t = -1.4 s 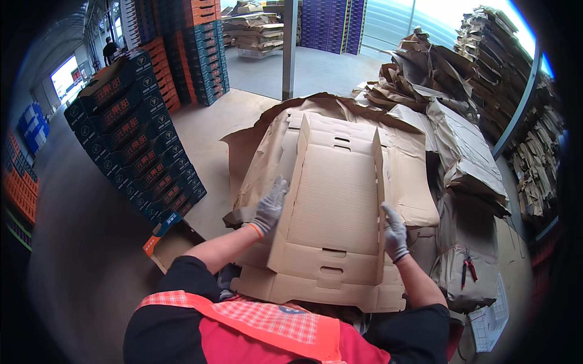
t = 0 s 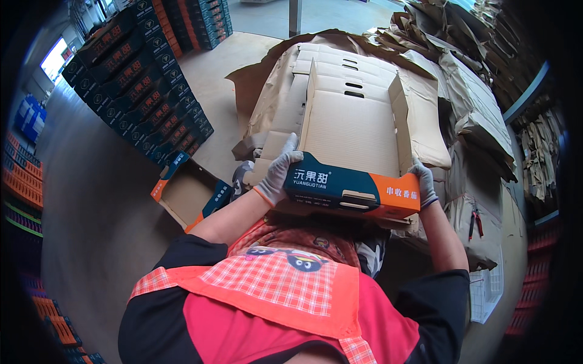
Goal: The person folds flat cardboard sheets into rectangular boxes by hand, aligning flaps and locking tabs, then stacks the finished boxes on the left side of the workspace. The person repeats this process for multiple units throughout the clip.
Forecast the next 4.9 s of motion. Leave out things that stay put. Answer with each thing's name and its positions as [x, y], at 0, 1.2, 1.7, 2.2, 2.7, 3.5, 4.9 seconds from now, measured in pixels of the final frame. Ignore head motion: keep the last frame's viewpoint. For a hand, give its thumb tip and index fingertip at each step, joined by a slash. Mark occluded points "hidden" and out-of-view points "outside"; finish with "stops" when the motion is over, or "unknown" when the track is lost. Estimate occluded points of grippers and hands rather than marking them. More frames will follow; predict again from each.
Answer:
orange and teal cardboard box blank: [351, 146] [367, 127] [358, 129] [359, 132] [329, 121] [380, 146] [304, 114]
left hand: [298, 155]/[299, 134] [350, 129]/[355, 104] [331, 134]/[342, 67] [334, 132]/[344, 60] [277, 113]/[289, 104] [371, 164]/[384, 114] [399, 160]/[380, 106]
right hand: [409, 169]/[403, 147] [378, 327]/[374, 323] [330, 361]/[322, 362] [332, 346]/[329, 341] [333, 349]/[334, 345] [352, 332]/[355, 331] [392, 92]/[394, 94]

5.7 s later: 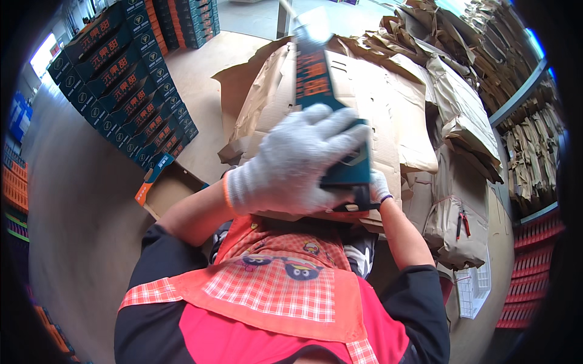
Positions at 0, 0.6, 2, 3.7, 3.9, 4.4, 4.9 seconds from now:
orange and teal cardboard box blank: [328, 109] [373, 99] [324, 148] [347, 119] [308, 127] [307, 136] [297, 146]
left hand: [344, 188]/[358, 135] [429, 184]/[434, 107] [240, 132]/[254, 104] [323, 194]/[337, 201] [342, 233]/[345, 199] [389, 156]/[368, 99] [389, 120]/[369, 49]
right hand: [355, 169]/[354, 169] [421, 141]/[424, 126] [384, 154]/[380, 150] [407, 129]/[388, 76] [351, 91]/[349, 52] [418, 92]/[417, 100] [365, 74]/[361, 75]

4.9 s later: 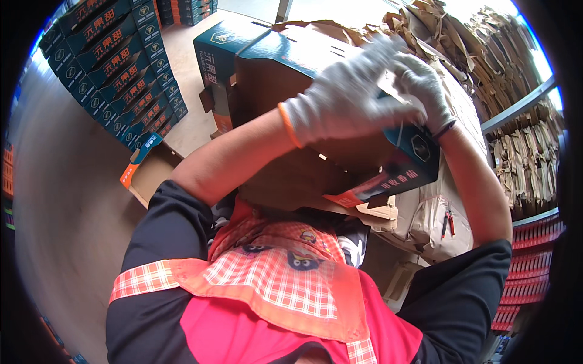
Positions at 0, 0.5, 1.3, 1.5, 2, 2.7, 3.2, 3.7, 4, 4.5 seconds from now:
orange and teal cardboard box blank: [310, 136] [328, 115] [398, 105] [392, 103] [392, 106] [270, 114] [123, 152] [144, 176] [146, 173] [157, 165]
left hand: [414, 126]/[399, 52] [266, 194]/[282, 106] [424, 211]/[418, 122] [418, 215]/[404, 126] [424, 206]/[405, 127] [226, 175]/[215, 150] [218, 194]/[211, 186] [210, 212]/[208, 209] [210, 210]/[208, 209] [264, 113]/[241, 92]
right hand: [384, 74]/[379, 73] [390, 134]/[383, 133] [426, 153]/[432, 145] [413, 136]/[412, 125] [423, 128]/[404, 108] [308, 187]/[307, 135] [202, 170]/[177, 149] [199, 198]/[185, 192] [198, 199]/[180, 190] [365, 129]/[381, 123]

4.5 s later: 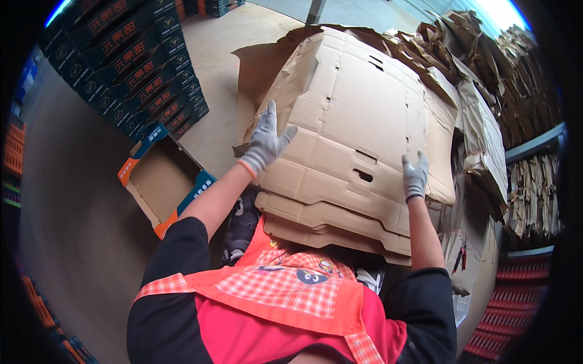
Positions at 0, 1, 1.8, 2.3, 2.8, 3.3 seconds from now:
orange and teal cardboard box blank: [357, 123] [387, 176] [414, 200] [385, 227] [403, 190] [384, 190]
left hand: [295, 132]/[269, 104] [302, 138]/[303, 131] [344, 176]/[326, 168] [306, 251]/[297, 239] [321, 186]/[321, 160] [381, 278]/[380, 247]
right hand: [398, 157]/[415, 152] [414, 205]/[411, 193] [425, 215]/[434, 206] [389, 280]/[385, 266] [440, 200]/[438, 175] [452, 146]/[454, 123]

